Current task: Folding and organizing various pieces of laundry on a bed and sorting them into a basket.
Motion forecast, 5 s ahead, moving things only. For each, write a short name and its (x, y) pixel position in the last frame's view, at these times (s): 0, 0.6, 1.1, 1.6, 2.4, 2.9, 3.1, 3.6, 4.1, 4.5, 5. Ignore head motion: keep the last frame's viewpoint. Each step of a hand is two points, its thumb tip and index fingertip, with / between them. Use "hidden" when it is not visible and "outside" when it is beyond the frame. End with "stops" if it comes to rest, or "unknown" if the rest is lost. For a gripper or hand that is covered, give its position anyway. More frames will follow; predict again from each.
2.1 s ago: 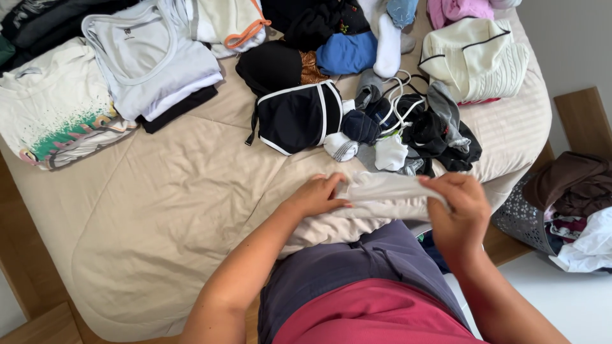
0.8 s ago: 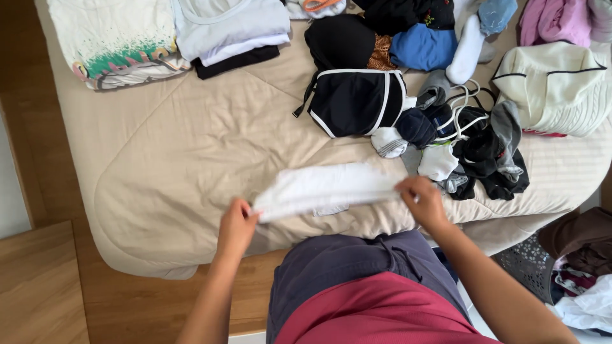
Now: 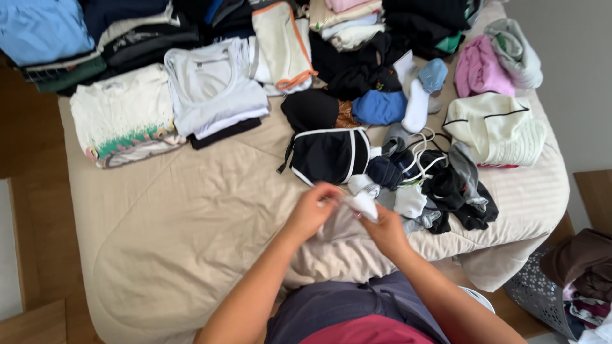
white underwear: (352, 210) (374, 227) (389, 198) (442, 126) (408, 131) (381, 77) (382, 72) (388, 65) stops
black socks with colorful logo: (373, 80) (373, 80) (373, 80) (381, 68) (388, 89) (381, 105) (380, 102) (386, 100) (386, 90) stops
white sock: (416, 107) (416, 107) (416, 107) (416, 107) (416, 107) (416, 107) (416, 107) (416, 107) (441, 98) (436, 72) (436, 72)
light blue sock bundle: (432, 75) (432, 75) (432, 75) (432, 75) (432, 75) (432, 75) (432, 75) (449, 78) stops
navy rolled socks: (382, 171) (382, 171) (382, 171) (382, 171) (382, 171) (382, 171) (382, 171) (382, 171) (382, 171) (382, 171) (360, 224)
left hand: (340, 210)/(340, 204) (359, 203)/(378, 208) (399, 190)/(398, 195) (374, 84)/(381, 66) (390, 76)/(397, 53) (383, 100)/(390, 91) (379, 94)/(385, 80) (397, 93)/(393, 76) (399, 80)/(388, 71) (398, 139)/(392, 124) (331, 173)/(334, 146)
right hand: (356, 219)/(356, 205) (380, 221)/(398, 184) (397, 210)/(399, 184) (454, 120)/(446, 112) (413, 121)/(401, 119) (395, 69)/(388, 65) (390, 69)/(386, 61) (421, 87)/(424, 76) (437, 106)/(454, 90) (431, 104)/(443, 86) (380, 217)/(371, 191)

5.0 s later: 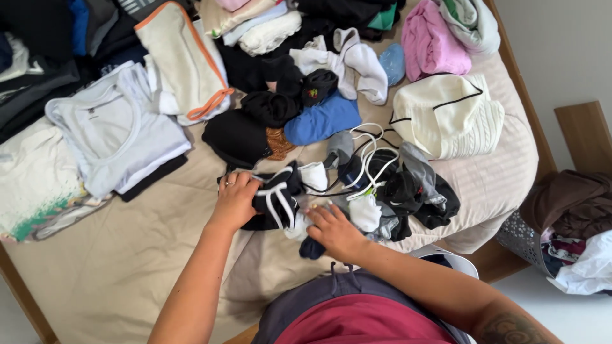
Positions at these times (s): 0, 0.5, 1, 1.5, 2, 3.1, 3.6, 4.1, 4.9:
black sports bra with white trim: (268, 199) (236, 215) (373, 176) (364, 119) (378, 106) (378, 106) (378, 106) (378, 106) hidden
navy rolled socks: (313, 247) (313, 260) (313, 260) (313, 260) (313, 260) (313, 260) (313, 260) (313, 260) hidden
white striped rolled socks: (297, 226) (300, 246) (300, 246) hidden hidden hidden hidden hidden hidden
dark garment with white straps: (368, 167) (368, 167) (366, 168) (364, 169) (364, 180) (366, 207) (366, 207) (366, 207) hidden
left hand: (265, 214)/(262, 184) (238, 216)/(221, 194) (353, 193)/(341, 175) (344, 184)/(346, 162) (362, 171)/(342, 164) (356, 252)/(352, 235) (351, 261)/(318, 224) (389, 307)/(393, 289) (431, 299)/(427, 284)
right hand: (324, 252)/(310, 228) (299, 264)/(304, 202) (386, 181)/(389, 160) (367, 105)/(354, 88) (388, 127)/(391, 115) (377, 265)/(402, 233) (394, 270)/(431, 241) (431, 310)/(442, 293) (430, 291)/(433, 286)

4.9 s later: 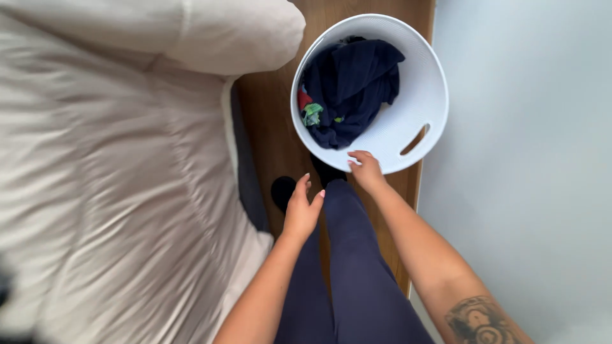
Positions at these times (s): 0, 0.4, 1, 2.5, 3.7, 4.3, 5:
navy sweatpants: (349, 88) (342, 93) outside outside outside outside outside
left hand: (321, 191)/(305, 173) (303, 182)/(301, 179) outside outside outside outside outside
right hand: (347, 161)/(348, 150) (310, 164)/(314, 161) outside outside outside outside outside

